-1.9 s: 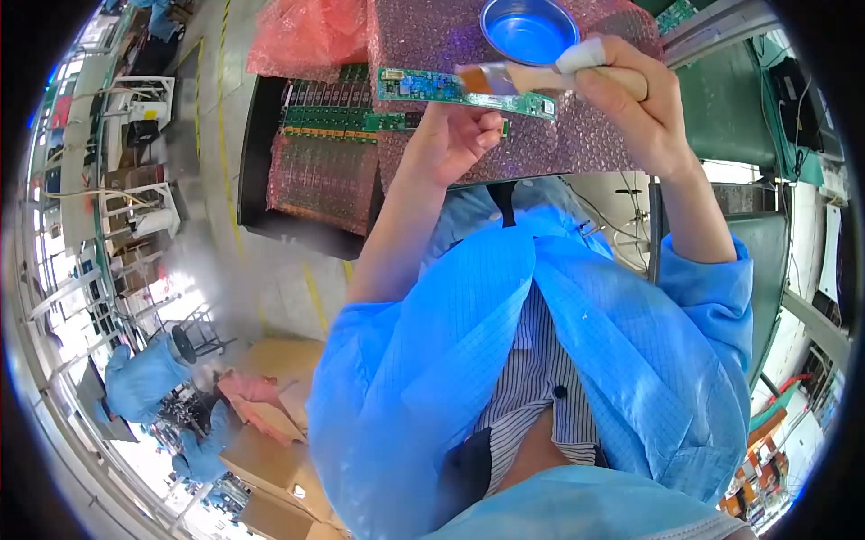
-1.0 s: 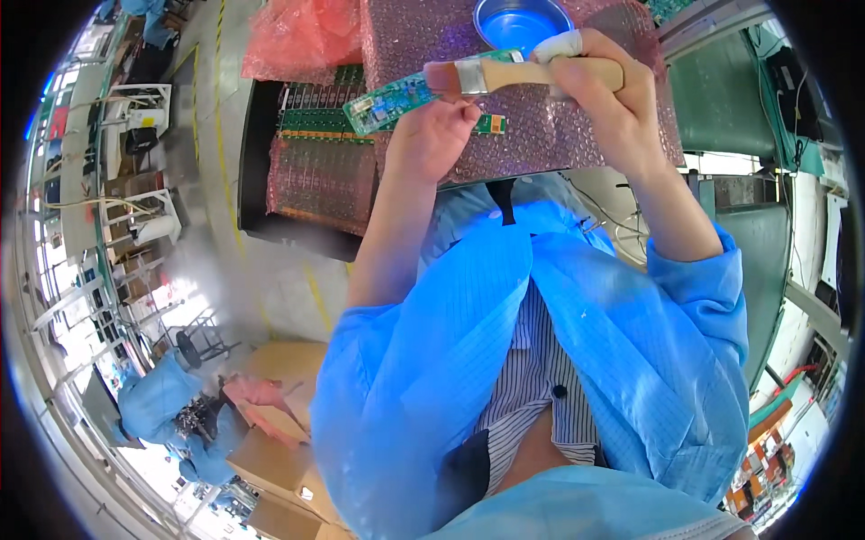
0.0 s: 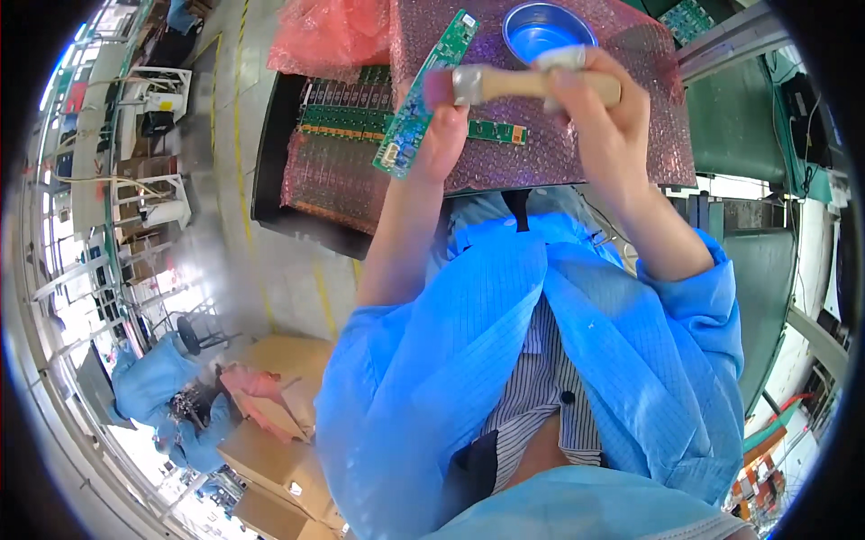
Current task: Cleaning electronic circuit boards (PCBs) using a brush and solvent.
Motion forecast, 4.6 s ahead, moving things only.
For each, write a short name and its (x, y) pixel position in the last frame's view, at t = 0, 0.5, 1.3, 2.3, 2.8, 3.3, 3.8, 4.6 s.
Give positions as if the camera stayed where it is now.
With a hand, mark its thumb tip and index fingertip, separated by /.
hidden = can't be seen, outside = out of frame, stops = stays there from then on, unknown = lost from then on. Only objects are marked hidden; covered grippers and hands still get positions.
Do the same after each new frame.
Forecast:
wooden-handled flat brush: (522, 85) (548, 66) (545, 51) (520, 69) (541, 74) (545, 75) (529, 61) (490, 75)
narrow green circuit board: (426, 92) (430, 104) (418, 113) (404, 116) (404, 116) (403, 107) (401, 99) (421, 97)
left hand: (406, 89)/(416, 86) (421, 98)/(426, 106) (411, 101)/(430, 92) (389, 103)/(406, 94) (385, 105)/(399, 99) (380, 117)/(408, 90) (383, 103)/(415, 85) (404, 107)/(430, 80)
right hand: (557, 76)/(536, 66) (585, 57)/(563, 47) (581, 44)/(563, 37) (547, 76)/(535, 62) (567, 90)/(561, 73) (582, 79)/(563, 66) (572, 52)/(550, 39) (515, 70)/(501, 54)

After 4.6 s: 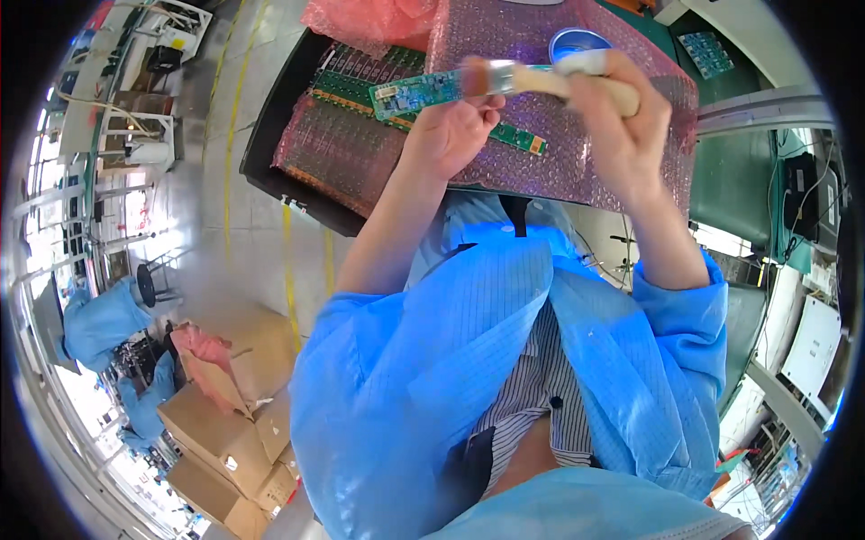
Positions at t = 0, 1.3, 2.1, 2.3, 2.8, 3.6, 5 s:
wooden-handled flat brush: (549, 82) (575, 80) (603, 85) (524, 103) (587, 114) (715, 151) (772, 267)
narrow green circuit board: (464, 85) (458, 74) (510, 83) (500, 81) (494, 85) (560, 28) (715, 186)
left hand: (446, 90)/(476, 72) (443, 72)/(476, 66) (489, 71)/(521, 75) (489, 78)/(525, 82) (476, 79)/(505, 85) (539, 13)/(567, 29) (706, 182)/(710, 174)
right hand: (575, 85)/(563, 67) (607, 79)/(591, 64) (634, 100)/(626, 79) (577, 145)/(572, 114) (611, 141)/(595, 118) (732, 169)/(726, 152) (773, 303)/(776, 294)

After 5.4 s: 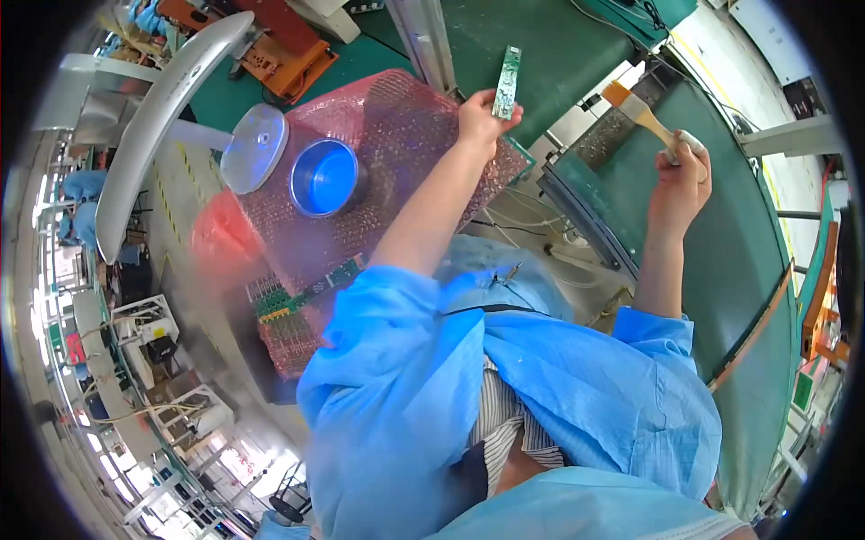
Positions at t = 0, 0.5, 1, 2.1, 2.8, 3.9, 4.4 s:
wooden-handled flat brush: (655, 126) (648, 124) (606, 117) (359, 147) (377, 128) (275, 307) (281, 304)
narrow green circuit board: (507, 84) (511, 80) (486, 70) stops
narrow green circuit board: (331, 279) (331, 279) (331, 279) (326, 287) (276, 319) (311, 269) (316, 272)
left hand: (507, 103)/(502, 92) (513, 122)/(512, 109) (480, 172)/(478, 149) (337, 281)/(316, 282) (273, 322)/(267, 309) (300, 263)/(326, 246) (304, 272)/(329, 252)
right hand: (686, 146)/(682, 134) (679, 142)/(674, 130) (642, 132)/(636, 121) (362, 134)/(360, 130) (385, 103)/(380, 98) (300, 300)/(278, 299) (300, 298)/(286, 297)

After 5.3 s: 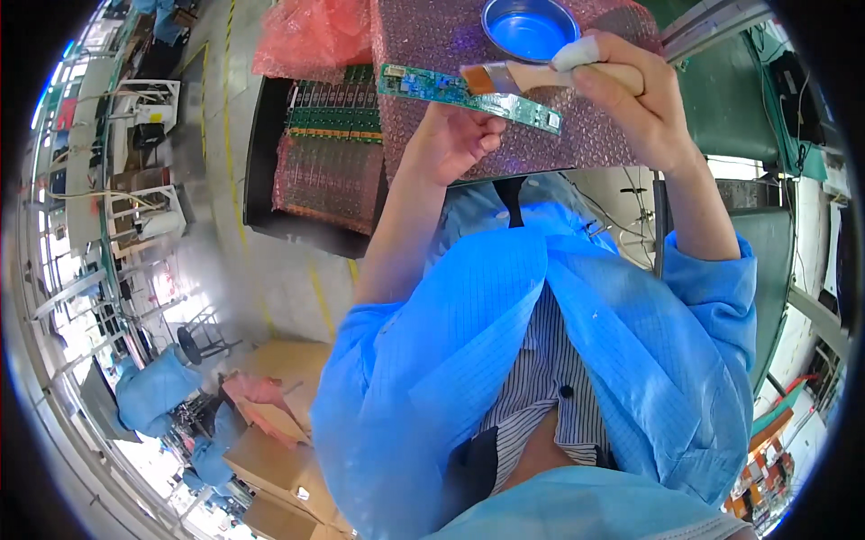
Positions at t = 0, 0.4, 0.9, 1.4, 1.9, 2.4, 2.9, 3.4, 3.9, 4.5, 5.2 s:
wooden-handled flat brush: (550, 77) (563, 79) (553, 92) (556, 94) (559, 78) (521, 76) (473, 111) (562, 98) (578, 91) (566, 82) (554, 90)
narrow green circuit board: (470, 94) (465, 91) (458, 84) (445, 84) (445, 85) (454, 90) (448, 90) (449, 92) (435, 94) (426, 110) (418, 117)
left hand: (446, 84)/(489, 89) (436, 80)/(481, 87) (427, 75)/(472, 80) (416, 79)/(461, 78) (420, 83)/(461, 75) (439, 89)/(468, 75) (440, 90)/(470, 82) (430, 94)/(461, 87) (417, 92)/(451, 81) (415, 99)/(432, 89) (406, 106)/(420, 104)
right hand: (574, 84)/(555, 70) (586, 89)/(568, 77) (592, 96)/(574, 81) (581, 102)/(565, 87) (585, 81)/(565, 66) (566, 73)/(539, 58) (519, 136)/(503, 108) (590, 110)/(578, 96) (600, 93)/(583, 79) (599, 82)/(584, 73) (593, 87)/(579, 77)

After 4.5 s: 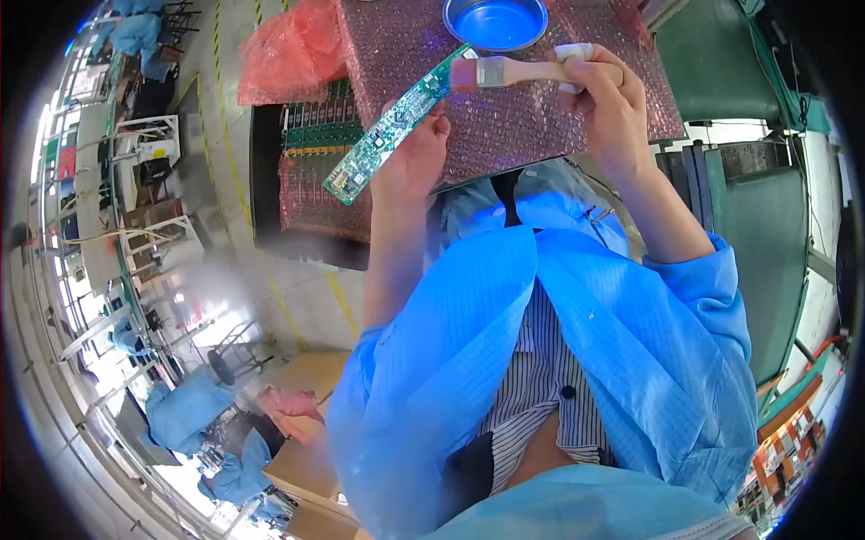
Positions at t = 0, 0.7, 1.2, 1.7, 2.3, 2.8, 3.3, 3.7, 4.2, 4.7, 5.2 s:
wooden-handled flat brush: (535, 70) (523, 80) (510, 89) (523, 113) (543, 102) (757, 163) (760, 191) (774, 191) (771, 195) (772, 195) (707, 141)
narrow green circuit board: (399, 123) (392, 131) (388, 134) (394, 138) (399, 116) (619, 85) (679, 65) (687, 63) (701, 52) (702, 60) (702, 60)
left hand: (386, 114)/(402, 101) (378, 123)/(392, 118) (377, 125)/(390, 123) (372, 128)/(384, 132) (377, 120)/(400, 99) (634, 83)/(641, 68) (683, 70)/(674, 57) (677, 55)/(674, 49) (687, 74)/(695, 62) (672, 29)/(700, 51) (512, 162)/(491, 105)
right hand: (569, 64)/(553, 57) (563, 71)/(547, 62) (538, 100)/(524, 83) (544, 123)/(537, 110) (578, 112)/(565, 95) (773, 192)/(774, 178) (777, 219)/(775, 207) (788, 221)/(786, 210) (784, 224)/(783, 213) (785, 224)/(785, 214) (732, 166)/(728, 156)

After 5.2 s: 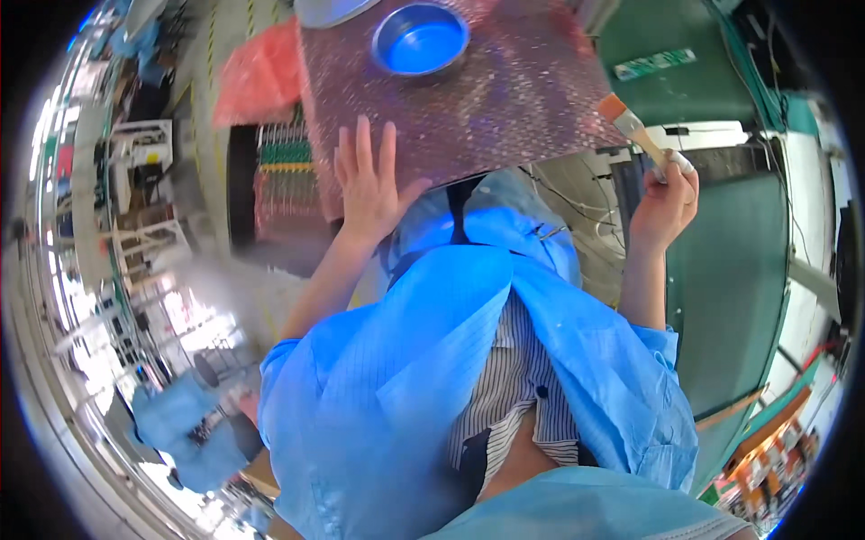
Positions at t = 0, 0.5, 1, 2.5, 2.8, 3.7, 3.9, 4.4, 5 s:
wooden-handled flat brush: (646, 142) (562, 106) (568, 67) (588, 26) (537, 28) (492, 25) (513, 23) (373, 75) (326, 132)
wide green multi-board circuit panel: hidden hidden hidden (314, 142) (243, 192) (339, 164) (352, 150) (374, 139) (384, 145)
left hand: (431, 181)/(404, 130) (396, 201)/(382, 176) (302, 188)/(299, 181) (309, 152)/(320, 125) (240, 201)/(228, 187) (317, 162)/(344, 139) (328, 149)/(359, 126) (352, 140)/(388, 114) (366, 135)/(404, 117)
right hand: (677, 167)/(672, 156) (602, 122)/(598, 109) (615, 87)/(607, 78) (629, 37)/(625, 30) (558, 30)/(555, 15) (514, 8)/(507, 7) (538, 3)/(528, 1) (411, 64)/(397, 49) (358, 134)/(343, 121)

